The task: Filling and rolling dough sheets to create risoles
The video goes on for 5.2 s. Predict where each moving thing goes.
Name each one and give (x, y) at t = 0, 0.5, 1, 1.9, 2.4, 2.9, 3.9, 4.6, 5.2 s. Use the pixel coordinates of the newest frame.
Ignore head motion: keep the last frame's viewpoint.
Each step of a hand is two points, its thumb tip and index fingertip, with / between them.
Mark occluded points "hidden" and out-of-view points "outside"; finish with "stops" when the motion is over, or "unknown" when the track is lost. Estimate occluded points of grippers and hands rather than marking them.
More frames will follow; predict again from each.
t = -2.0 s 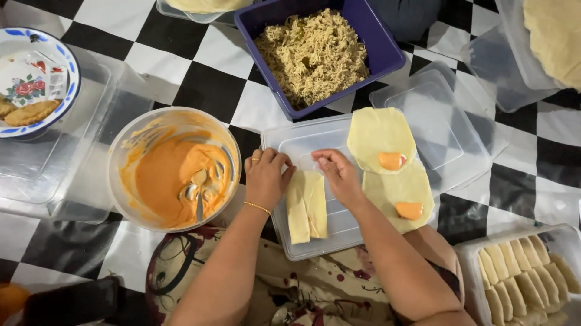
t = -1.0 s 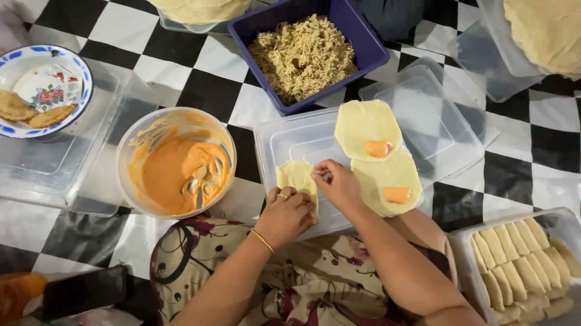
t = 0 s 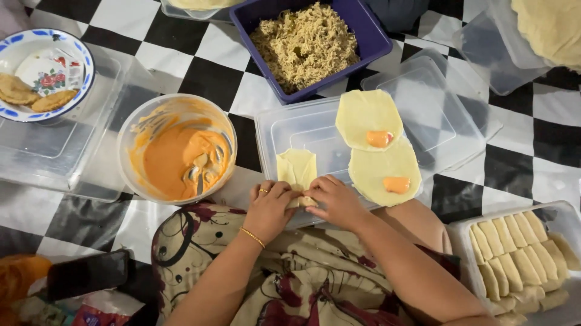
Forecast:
pale yellow filled dough sheet: (297, 178) (298, 172) (299, 165) (298, 156) (303, 160) (297, 193) (380, 203) (511, 294) hidden
clear plastic container with lid: (327, 161) (327, 161) (327, 161) (327, 161) (327, 161) (327, 161) (327, 161) (273, 147) (289, 166)
left hand: (295, 211)/(296, 195) (291, 190)/(288, 181) (288, 175)/(283, 164) (287, 155)/(290, 145) (292, 178)/(300, 161) (277, 188)/(302, 171) (332, 239)/(342, 199) (264, 215)/(266, 200) (242, 218)/(250, 204)
right hand: (305, 210)/(307, 196) (311, 188)/(313, 184) (315, 174)/(312, 169) (314, 154)/(308, 152) (306, 158)/(308, 138) (294, 244)/(299, 176) (387, 221)/(385, 198) (504, 292)/(514, 302) (507, 238)/(524, 231)

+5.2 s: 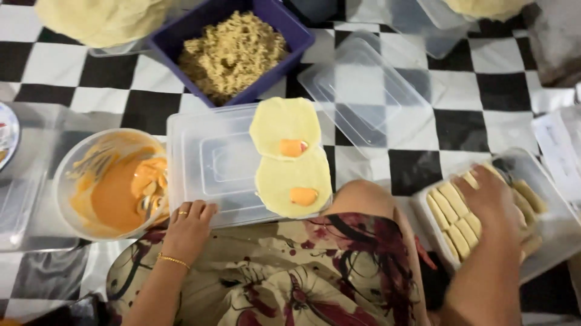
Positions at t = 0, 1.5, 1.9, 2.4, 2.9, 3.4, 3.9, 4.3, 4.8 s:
pale yellow filled dough sheet: (285, 129) (287, 118) (281, 116) (282, 118) (294, 115) (283, 112) (287, 115) (287, 114) (285, 111)
left hand: (208, 223)/(211, 207) (277, 136)/(272, 133) (264, 132)/(264, 129) (264, 141)/(265, 139) (305, 156)/(300, 131) (278, 131)/(275, 124) (292, 147)/(287, 126) (289, 140)/(284, 125) (281, 120)/(276, 113)
right hand: (457, 182)/(473, 172) (307, 129)/(305, 128) (291, 138)/(279, 135) (325, 136)/(318, 124) (321, 131)/(319, 128) (299, 131)/(297, 130) (298, 134)/(299, 120) (297, 134)/(295, 123) (298, 117)/(295, 113)

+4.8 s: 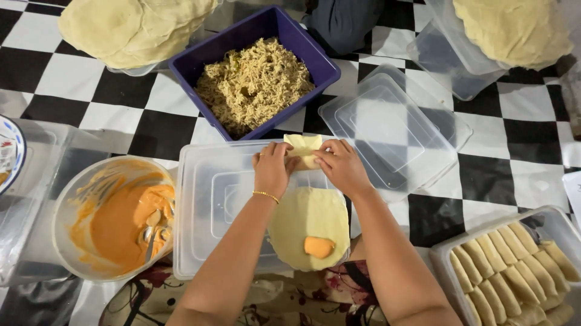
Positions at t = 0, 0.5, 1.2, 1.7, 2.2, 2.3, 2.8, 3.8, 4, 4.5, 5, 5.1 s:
pale yellow filled dough sheet: (303, 152) (306, 147) (306, 168) (308, 169) (304, 154) (310, 154) (290, 201) (276, 283) (280, 280) (283, 272) (294, 295) (297, 294)
left hand: (299, 160)/(294, 152) (294, 159)/(298, 149) (294, 177)/(291, 174) (295, 181)/(296, 165) (292, 153)/(289, 147) (303, 161)/(301, 143) (282, 206)/(289, 178) (264, 288)/(282, 264) (265, 279)/(280, 257) (252, 272)/(278, 260) (268, 273)/(298, 263) (268, 266)/(296, 250)
right hand: (317, 160)/(314, 155) (321, 159)/(314, 147) (320, 174)/(320, 170) (324, 179)/(315, 167) (323, 165)/(316, 144) (320, 162)/(313, 142) (304, 262)/(295, 188) (300, 288)/(304, 276) (308, 289)/(305, 280) (312, 263)/(316, 255) outside/(299, 289) outside/(303, 283)

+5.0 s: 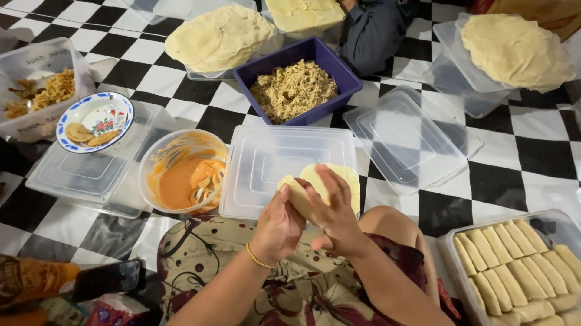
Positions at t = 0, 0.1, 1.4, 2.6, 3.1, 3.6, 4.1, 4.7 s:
pale yellow filled dough sheet: (299, 197) (301, 200) (557, 294) hidden hidden hidden hidden hidden
pale yellow filled dough sheet: (330, 190) (330, 190) (330, 190) (319, 202) (317, 196) (316, 193) (320, 193) (331, 197)
left hand: (283, 186)/(304, 184) (284, 185)/(304, 180) (284, 207)/(295, 204) (309, 239)/(306, 229) (308, 216)/(303, 216) (306, 212)/(301, 212) (296, 224)/(294, 220) (328, 230)/(329, 216)
right hand: (315, 252)/(302, 185) (313, 248)/(305, 181) (550, 290)/(535, 279) (382, 223)/(380, 221) (340, 222)/(344, 218) (324, 221)/(324, 212) (323, 221)/(310, 213) (360, 213)/(361, 214)

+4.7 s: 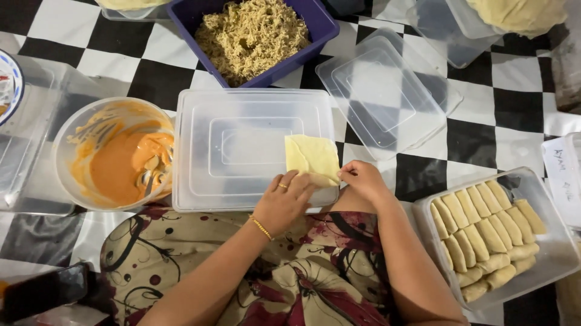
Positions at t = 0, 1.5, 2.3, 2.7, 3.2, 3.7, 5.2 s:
pale yellow filled dough sheet: (311, 160) (304, 162) (304, 153) (306, 145) (309, 137) (315, 126) (342, 170)
left hand: (312, 200)/(313, 185) (298, 194)/(300, 173) (300, 173)/(294, 160) (294, 147)/(298, 140) (295, 137)/(292, 131) (311, 140)/(311, 116) (251, 181)/(259, 153)
right hand: (341, 175)/(342, 174) (316, 189)/(317, 175) (319, 170)/(318, 159) (323, 144)/(314, 140) (326, 140)/(321, 132) (321, 131)/(317, 109) (351, 189)/(345, 158)

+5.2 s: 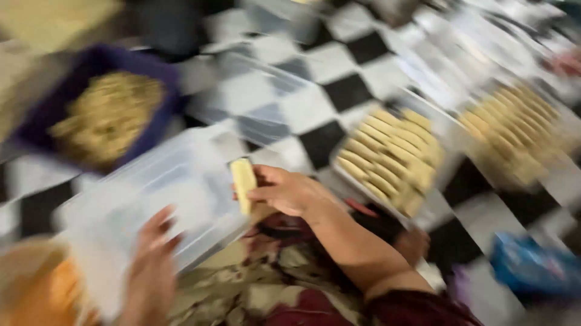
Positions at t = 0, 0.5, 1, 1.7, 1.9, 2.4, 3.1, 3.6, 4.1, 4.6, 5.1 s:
pale yellow filled dough sheet: (243, 185) (434, 147) (447, 148) hidden hidden hidden hidden hidden hidden hidden hidden
clear plastic container with lid: (153, 214) (153, 214) (166, 195) (146, 237) (166, 216) (156, 211) (151, 209) stops
right hand: (253, 197)/(240, 174) (425, 149)/(430, 154) (440, 149)/(456, 152) (272, 157)/(272, 134) (246, 168)/(256, 152) (244, 172)/(242, 169) (233, 176)/(240, 171) stops

